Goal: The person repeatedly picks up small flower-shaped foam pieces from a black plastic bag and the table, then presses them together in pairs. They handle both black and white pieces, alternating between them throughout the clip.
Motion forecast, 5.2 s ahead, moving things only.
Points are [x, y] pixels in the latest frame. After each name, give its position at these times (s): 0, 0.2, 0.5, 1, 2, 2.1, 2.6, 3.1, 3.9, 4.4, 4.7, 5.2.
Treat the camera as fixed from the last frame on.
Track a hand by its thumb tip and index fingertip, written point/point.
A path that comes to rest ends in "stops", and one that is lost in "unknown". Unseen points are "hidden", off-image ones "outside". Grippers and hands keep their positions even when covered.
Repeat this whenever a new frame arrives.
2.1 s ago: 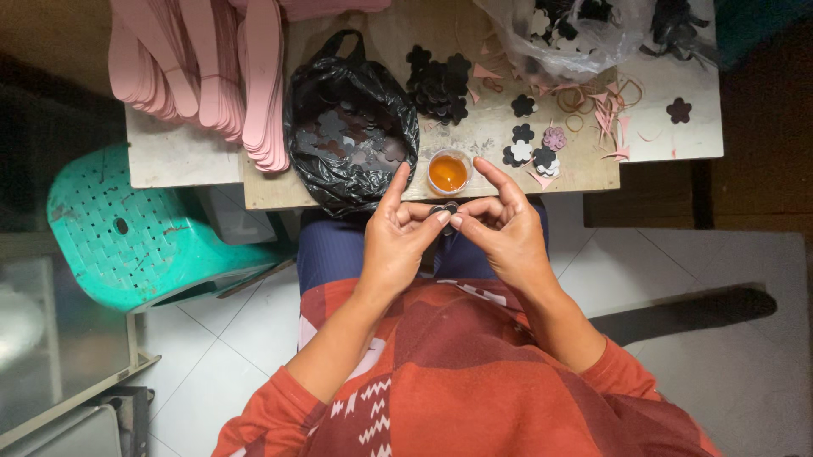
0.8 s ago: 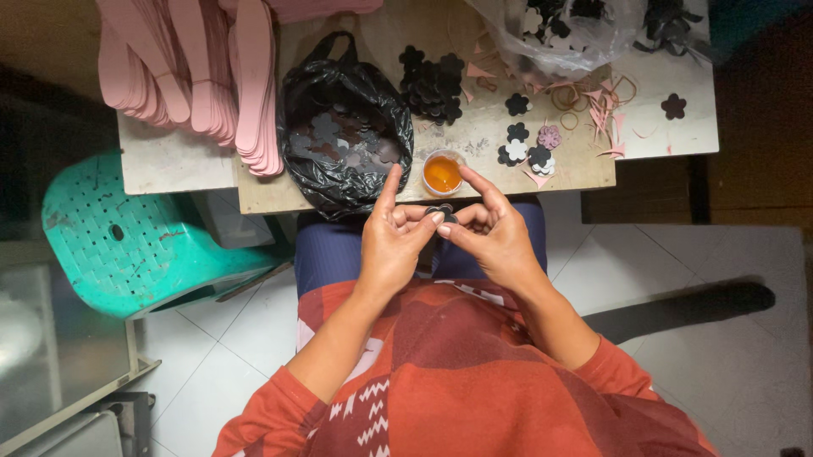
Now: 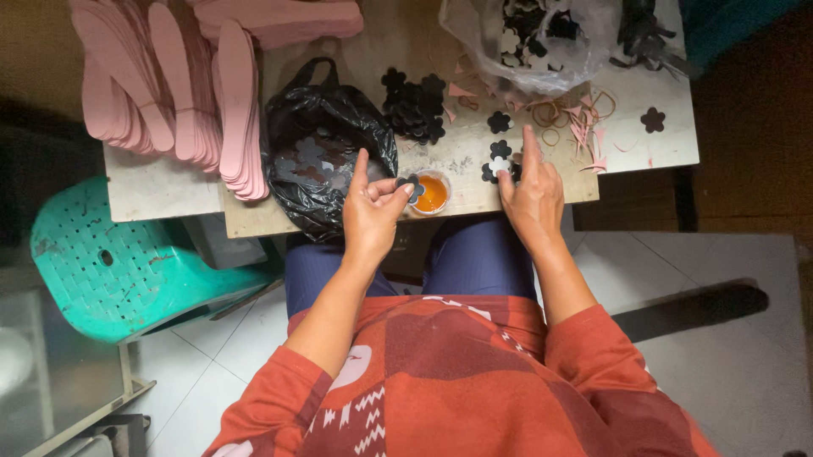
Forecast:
black layered foam flower: [410, 189] [400, 145] hidden hidden hidden hidden hidden hidden hidden hidden hidden hidden
white-and-black foam flower: [499, 166] [487, 170] [473, 176] [355, 239] [331, 292] [332, 295] [340, 297] [294, 315] [269, 329] [266, 329] [265, 328] [286, 336]
dark grey-brown foam flower: hidden hidden hidden hidden hidden hidden hidden hidden hidden [142, 268] [146, 271] [274, 325]
left hand: [413, 180]/[361, 141] [406, 130]/[349, 96] [384, 87]/[315, 62] [348, 242]/[349, 213] [319, 294]/[307, 249] [322, 296]/[307, 251] [319, 301]/[307, 257] [275, 303]/[286, 271] [128, 261]/[123, 258] [137, 265]/[125, 260] [139, 265]/[137, 255] [258, 323]/[275, 300]
right hand: [499, 167]/[528, 112] [482, 173]/[510, 112] [469, 179]/[494, 123] [366, 253]/[384, 199] [345, 313]/[321, 300] [342, 318]/[321, 303] [369, 325]/[356, 303] [301, 326]/[300, 291] [282, 337]/[283, 299] [280, 338]/[280, 298] [274, 340]/[282, 291] [292, 343]/[305, 279]

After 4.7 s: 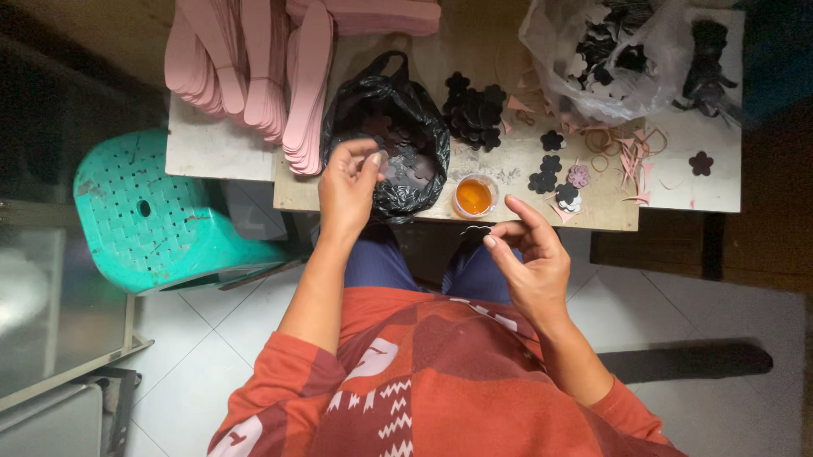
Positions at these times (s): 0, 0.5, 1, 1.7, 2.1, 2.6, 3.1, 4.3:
white-and-black foam flower: [476, 232] [491, 243] [498, 252] [498, 259] [498, 259] [496, 255] [490, 248] [486, 251]
dark grey-brown foam flower: [379, 160] [473, 234] [491, 250] [495, 259] [496, 259] [495, 256] [490, 249] [486, 251]
left hand: [378, 152]/[374, 144] [466, 228]/[474, 213] [473, 228]/[489, 225] [482, 237]/[497, 232] [485, 239]/[496, 233] [493, 254]/[489, 226] [490, 253]/[485, 224] [484, 249]/[463, 213]
right hand: [489, 242]/[511, 199] [508, 247]/[523, 196] [516, 252]/[525, 201] [513, 259]/[523, 208] [512, 259]/[524, 209] [513, 260]/[529, 211] [503, 259]/[519, 216] [508, 258]/[522, 220]

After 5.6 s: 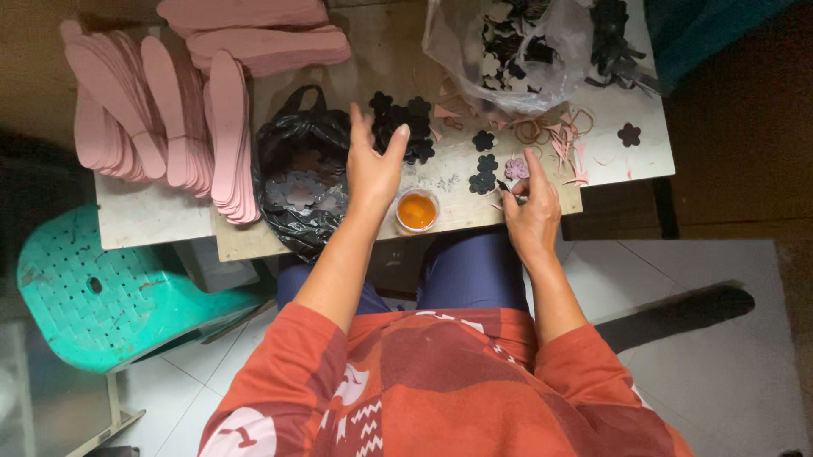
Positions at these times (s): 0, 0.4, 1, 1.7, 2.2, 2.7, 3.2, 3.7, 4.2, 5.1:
white-and-black foam flower: [511, 189] [481, 207] [490, 205] [463, 229] [420, 260] [408, 262] [406, 263] [410, 271] [409, 259] [397, 261]
white foam flower: hidden [482, 206] [483, 205] [455, 192] stops
left hand: [414, 115]/[354, 81] [476, 208]/[467, 176] [492, 216]/[487, 186] [456, 228]/[453, 197] [414, 254]/[406, 212] [409, 255]/[393, 209] [403, 255]/[388, 210] [404, 262]/[390, 219] [338, 207]/[337, 200] [291, 191]/[288, 184]
right hand: [501, 186]/[527, 132] [491, 199]/[523, 157] [495, 203]/[534, 156] [478, 253]/[491, 219] [459, 267]/[444, 254] [435, 271]/[421, 254] [440, 269]/[426, 256] [439, 266]/[449, 233] [442, 260]/[464, 219] [428, 263]/[440, 219]

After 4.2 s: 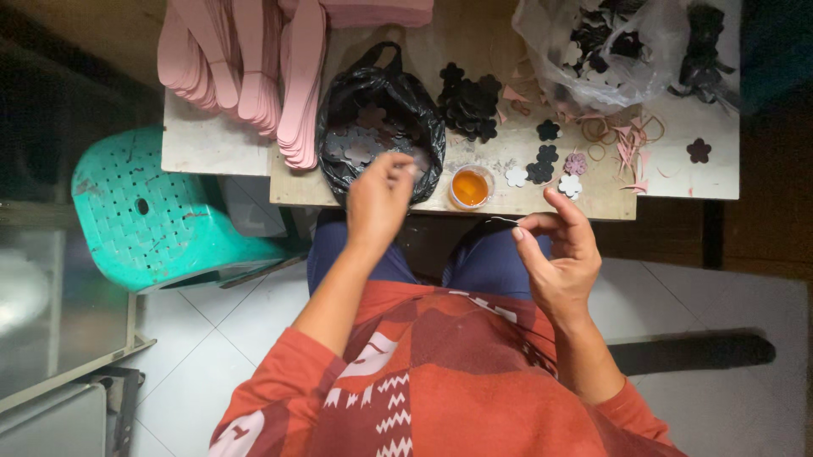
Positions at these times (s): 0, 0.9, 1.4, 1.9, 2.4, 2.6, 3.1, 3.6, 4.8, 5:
white-and-black foam flower: [502, 221] [484, 226] [480, 230] [476, 236] [472, 242] [469, 243] [466, 246] stops
dark grey-brown foam flower: hidden [361, 152] [429, 220] [456, 233] [461, 239] [462, 241] stops
left hand: [411, 168]/[409, 161] [367, 144]/[364, 137] [433, 218]/[430, 211] [454, 238]/[450, 233] [450, 232]/[466, 222] [448, 231]/[468, 228] [447, 234]/[469, 235] [444, 225]/[468, 234] [465, 250]/[470, 231] [465, 251]/[469, 230]
right hand: [516, 234]/[549, 192] [500, 236]/[518, 192] [499, 236]/[508, 193] [493, 242]/[501, 199] [491, 246]/[500, 201] [489, 245]/[499, 200] [486, 247]/[494, 202] stops

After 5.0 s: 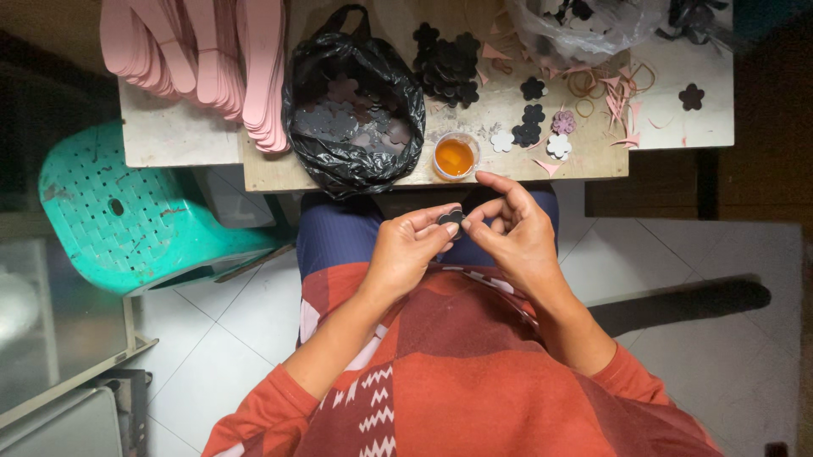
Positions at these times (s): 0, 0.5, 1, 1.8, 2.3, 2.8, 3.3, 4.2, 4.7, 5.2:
white-and-black foam flower: [451, 222] [451, 221] [451, 213] [456, 215] [463, 201] [459, 73] hidden hidden hidden hidden
dark grey-brown foam flower: [450, 223] [451, 221] [451, 213] [456, 215] [463, 201] [459, 73] hidden hidden hidden hidden
white-and-black foam flower: [559, 146] [559, 146] [559, 146] [559, 146] [559, 146] [567, 133] [555, 127] [411, 185] [413, 174] [429, 174]
left hand: [455, 229]/[458, 207] [445, 218]/[451, 202] [449, 221]/[450, 195] [454, 223]/[447, 190] [462, 204]/[455, 172] [470, 58]/[447, 32] [507, 110]/[497, 83] [411, 175]/[409, 150] [411, 164]/[412, 146] [417, 170]/[412, 136]
right hand: [469, 224]/[482, 176] [472, 224]/[484, 174] [467, 222]/[470, 182] [470, 222]/[480, 174] [487, 196]/[494, 153] [571, 123]/[617, 72] [563, 121]/[604, 84] [435, 177]/[452, 143] [441, 178]/[467, 159] [485, 183]/[475, 176]

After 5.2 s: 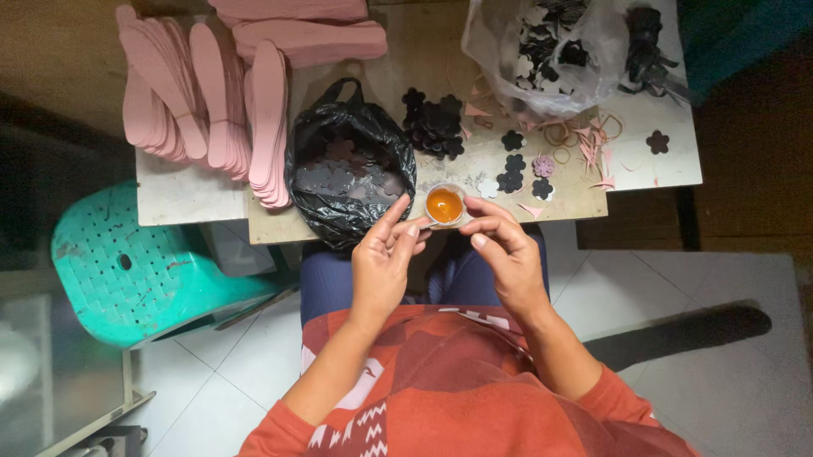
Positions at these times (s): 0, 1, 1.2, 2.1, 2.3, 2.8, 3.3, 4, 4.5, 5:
white-and-black foam flower: [424, 228] [454, 250] [455, 248] [454, 253] [451, 237] [450, 241] [447, 244] [458, 262] [452, 271] [448, 270]
brown foam flower: hidden hidden hidden hidden hidden hidden [333, 154] [442, 253] [446, 266] [446, 267]
left hand: [413, 229]/[407, 198] [442, 258]/[422, 202] [439, 253]/[419, 200] [437, 249]/[425, 209] [428, 227]/[434, 208] [363, 136]/[321, 117] [333, 146]/[306, 107] [428, 252]/[416, 201] [430, 262]/[418, 211] [415, 255]/[413, 212]
right hand: [474, 240]/[465, 234] [473, 267]/[465, 249] [475, 273]/[462, 255] [468, 255]/[481, 214] [468, 246]/[484, 207] [465, 249]/[479, 213] [463, 249]/[476, 210] [476, 261]/[486, 208] [469, 267]/[475, 214] [465, 267]/[471, 214]

